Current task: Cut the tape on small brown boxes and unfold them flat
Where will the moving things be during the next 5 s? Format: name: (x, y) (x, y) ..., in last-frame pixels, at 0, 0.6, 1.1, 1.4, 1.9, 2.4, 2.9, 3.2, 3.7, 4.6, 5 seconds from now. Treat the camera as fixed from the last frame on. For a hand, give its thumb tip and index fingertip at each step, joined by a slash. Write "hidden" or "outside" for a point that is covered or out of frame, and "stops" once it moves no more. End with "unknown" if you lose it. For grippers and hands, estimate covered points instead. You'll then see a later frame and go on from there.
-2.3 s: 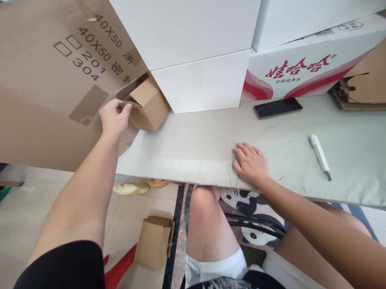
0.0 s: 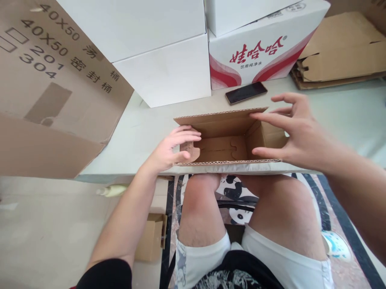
small brown cardboard box: (226, 140) (223, 137) (221, 133) (222, 135) (223, 137) (221, 118) (235, 135) (226, 140) (235, 142) stops
white utility knife: (281, 130) (281, 130) (281, 130) (281, 130) (281, 130) (281, 130) (281, 130) (281, 130) (281, 130) (296, 124) (272, 131)
left hand: (195, 157)/(199, 138) (176, 136)/(191, 117) (189, 130)/(176, 108) (197, 131)/(188, 116) (196, 133)/(192, 131) (194, 132)/(196, 133) (214, 155)/(225, 167) (196, 136)/(198, 139) (218, 132)/(225, 125) (226, 135)/(219, 117) (225, 136)/(219, 117)
right hand: (252, 154)/(251, 118) (276, 136)/(248, 138) (251, 135)/(249, 120) (248, 135)/(260, 107) (239, 159)/(238, 140) (243, 160)/(266, 111) (241, 144)/(234, 127) (223, 163)/(214, 150) (278, 137)/(285, 129) (244, 121)/(251, 122) (236, 124)/(239, 123)

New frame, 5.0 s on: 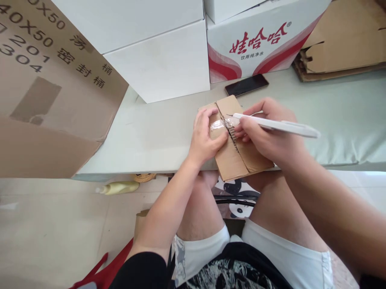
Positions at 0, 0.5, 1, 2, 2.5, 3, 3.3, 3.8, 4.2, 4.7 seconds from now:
white utility knife: (276, 126) (273, 120) (263, 129) (266, 133) (259, 137) (264, 136) (259, 134) (270, 133) (297, 129) (287, 137)
left hand: (226, 133)/(219, 112) (226, 133)/(220, 112) (223, 131)/(219, 113) (217, 130)/(218, 114) (217, 130)/(219, 114) (216, 130)/(218, 114) (217, 130)/(218, 114) (218, 129)/(222, 117) (217, 130)/(223, 120) (216, 130)/(223, 120)
right hand: (237, 120)/(240, 119) (232, 116)/(233, 119) (237, 127)/(226, 124) (236, 127)/(224, 124) (234, 132)/(225, 128) (237, 132)/(226, 130) (235, 131)/(225, 129) (240, 132)/(230, 134) (255, 126)/(244, 123) (287, 135)/(284, 126)

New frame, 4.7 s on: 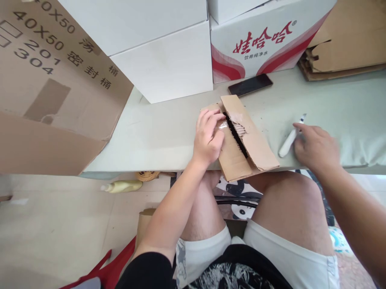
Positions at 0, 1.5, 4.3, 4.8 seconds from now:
small brown cardboard box: (238, 140) (240, 162) (248, 220) (230, 187)
white utility knife: (291, 138) (292, 124) stops
left hand: (218, 130)/(225, 120) (201, 160)/(189, 163) (199, 221)/(221, 202) (179, 175)/(193, 167)
right hand: (291, 136)/(287, 127) (273, 181)/(262, 169) unknown

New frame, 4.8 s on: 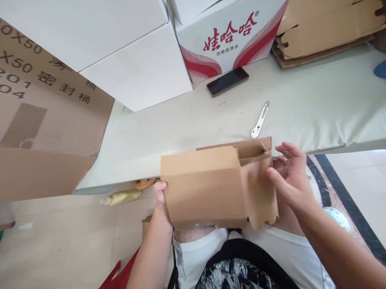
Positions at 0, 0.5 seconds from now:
small brown cardboard box: (217, 186) (225, 192)
left hand: (164, 182)/(180, 172) (172, 170)/(174, 167)

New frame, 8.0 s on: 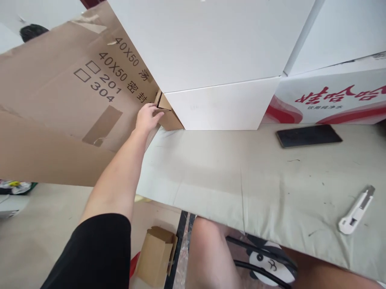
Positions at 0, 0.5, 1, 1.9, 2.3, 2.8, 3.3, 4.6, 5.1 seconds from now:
small brown cardboard box: (169, 115) (172, 159) (311, 200) (317, 200) (303, 201) (305, 200) (297, 186) (333, 164) (349, 169)
left hand: (163, 114)/(161, 112) (158, 184)/(160, 176) (248, 193)/(251, 198) (268, 174)/(255, 151) (257, 183)/(260, 159) (266, 180)/(256, 160) (259, 170)/(252, 160) (264, 162)/(258, 155) (299, 197)/(280, 154)

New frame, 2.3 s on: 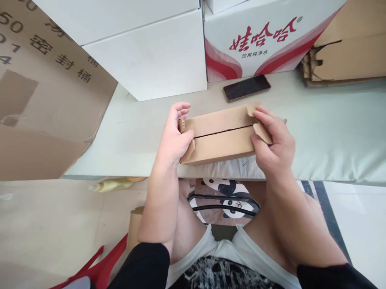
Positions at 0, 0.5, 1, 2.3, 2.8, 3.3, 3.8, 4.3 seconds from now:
small brown cardboard box: (222, 136) (223, 135) (222, 128) (243, 101) (249, 100) (209, 115) (199, 105) (202, 114)
white utility knife: (272, 141) (272, 141) (272, 141) (272, 141) (272, 141) (272, 141) (273, 139) (283, 106)
left hand: (193, 133)/(189, 109) (191, 124)/(185, 110) (190, 119)/(186, 112) (196, 113)/(195, 109) (208, 128)/(209, 103) (186, 126)/(193, 126) (173, 121)/(186, 119) (182, 128)/(189, 122)
right hand: (252, 134)/(251, 112) (258, 131)/(258, 110) (256, 134)/(256, 119) (240, 137)/(256, 106) (253, 128)/(264, 104) (242, 146)/(237, 120) (269, 132)/(278, 123) (272, 120)/(271, 108)

